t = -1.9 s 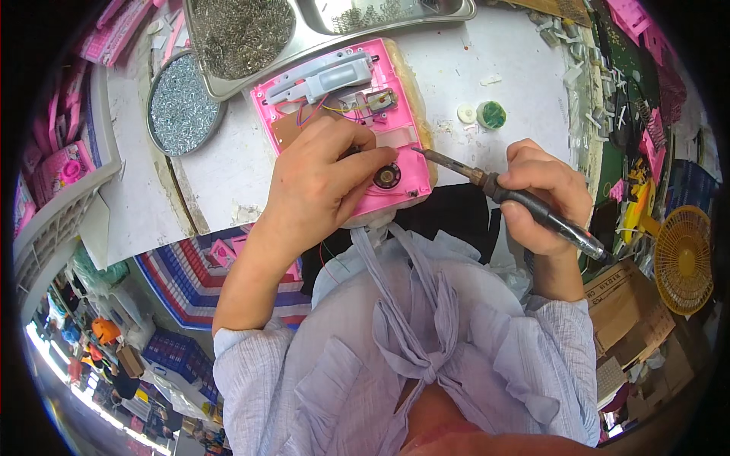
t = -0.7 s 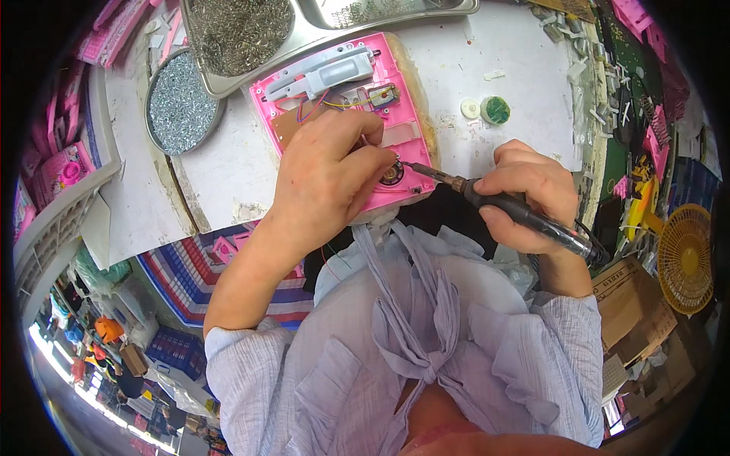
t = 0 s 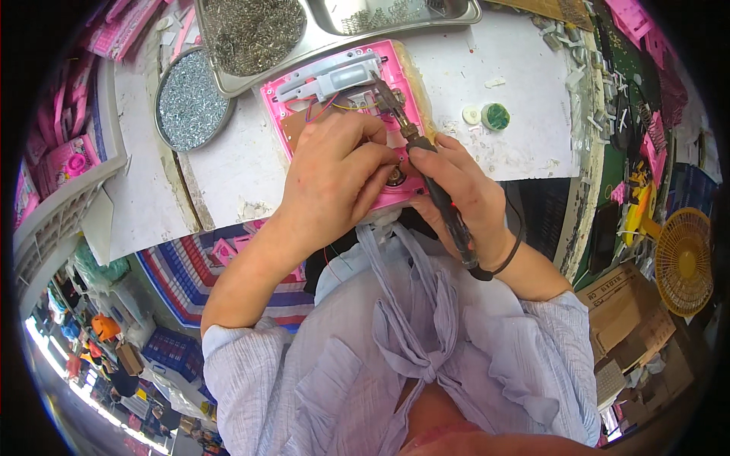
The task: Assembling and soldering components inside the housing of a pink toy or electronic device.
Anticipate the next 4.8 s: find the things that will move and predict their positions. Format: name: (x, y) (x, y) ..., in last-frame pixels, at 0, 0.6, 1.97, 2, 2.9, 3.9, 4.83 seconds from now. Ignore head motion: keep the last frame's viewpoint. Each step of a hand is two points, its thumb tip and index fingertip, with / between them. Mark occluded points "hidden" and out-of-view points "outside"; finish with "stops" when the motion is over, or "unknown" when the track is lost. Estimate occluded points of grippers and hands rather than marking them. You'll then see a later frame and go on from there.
black soldering iron: (429, 171) (504, 206) (632, 206) (636, 201) hidden hidden (657, 137)
left hand: (386, 169)/(386, 160) (385, 169)/(392, 160) (384, 166)/(387, 158) (380, 168)/(382, 159) (336, 172)/(337, 155) (358, 166)/(358, 152) (352, 155)/(370, 131)
right hand: (407, 197)/(405, 154) (495, 220)/(493, 186) (630, 200)/(633, 177) (641, 200)/(643, 181) (528, 167)/(533, 150) (401, 184)/(407, 174) (397, 104)/(422, 94)

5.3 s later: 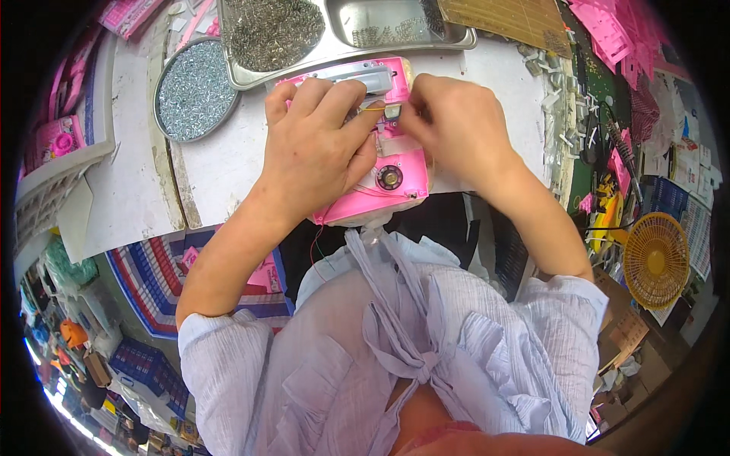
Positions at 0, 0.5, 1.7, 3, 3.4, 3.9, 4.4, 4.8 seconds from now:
pink plastic back cover: hidden hidden hidden (352, 108) (353, 133) (350, 138) (357, 136) (360, 132)
left hand: (365, 137)/(377, 111) (360, 123)/(380, 108) (367, 108)/(376, 97) (323, 157)/(284, 95) (328, 165)/(289, 105) (316, 174)/(284, 126) (327, 207)/(298, 142) (330, 221)/(305, 154)

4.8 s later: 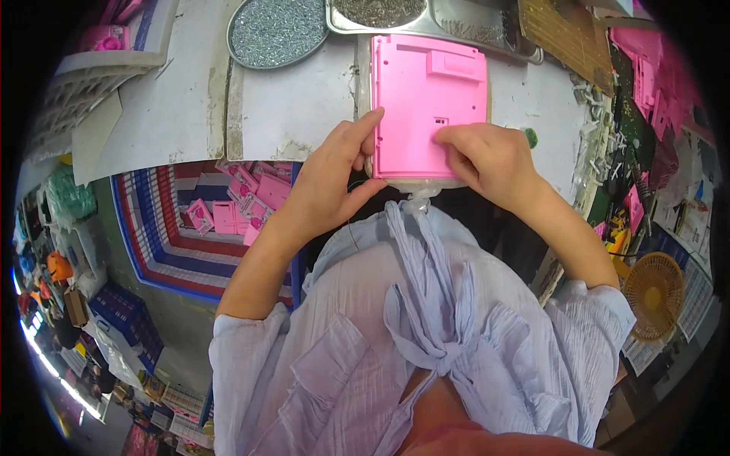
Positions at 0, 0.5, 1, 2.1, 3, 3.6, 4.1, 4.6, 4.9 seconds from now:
left hand: (381, 184)/(381, 110) (384, 182)/(365, 126) (275, 40)/(265, 32) (362, 59)/(348, 63) (282, 29)/(263, 28) (268, 19)/(259, 25) (434, 105)/(432, 95) (453, 107)/(459, 99) (287, 27)/(271, 24)
right hand: (449, 153)/(440, 134) (398, 173)/(379, 147) (393, 174)/(374, 139) outside (465, 52)/(472, 54) (293, 2)/outside outside (487, 151)/(496, 134) (466, 160)/(469, 139)

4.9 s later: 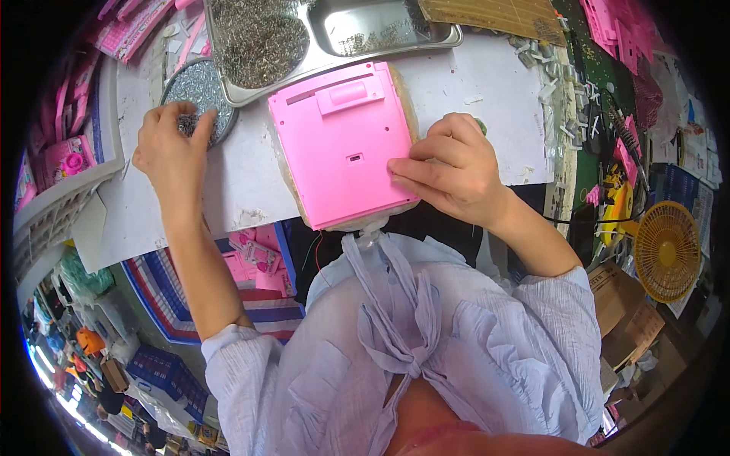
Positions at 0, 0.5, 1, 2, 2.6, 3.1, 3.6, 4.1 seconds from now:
gray electric screwdriver: hidden hidden hidden (421, 193) (570, 198) (558, 250) (542, 240) (516, 166)
left hand: (206, 109)/(194, 109) (195, 109)/(187, 113) (248, 137)/(248, 117) (343, 193)/(333, 150) (188, 101)/(183, 97) (366, 191)/(366, 183) (371, 192)/(368, 183) (372, 197)/(371, 183)
right hand: (404, 181)/(393, 164) (449, 75)/(454, 44) unknown

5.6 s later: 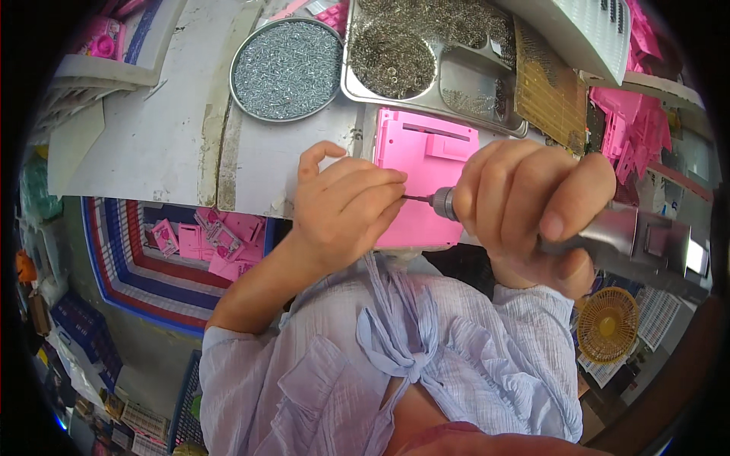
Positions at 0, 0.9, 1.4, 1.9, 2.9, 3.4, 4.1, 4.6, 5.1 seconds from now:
gray electric screwdriver: (582, 234) (535, 129) (562, 204) (532, 250) (518, 314) (499, 318) (621, 279) (608, 229) (583, 260)
left hand: (391, 195)/(401, 178) (332, 112)/(319, 115) (379, 170)/(375, 163) (292, 84)/(288, 66) (373, 221)/(372, 215) (364, 243)/(399, 208) (412, 213)/(442, 191) (421, 206)/(449, 185) (432, 198)/(452, 177)
right hand: (590, 285)/(570, 230) (417, 130)/(444, 119) (544, 213)/(491, 143) (465, 261)/(450, 204) (465, 348)/(465, 281) (425, 332)/(433, 293) (602, 276)/(598, 237) (565, 197)/(557, 181) (535, 244)/(530, 226)

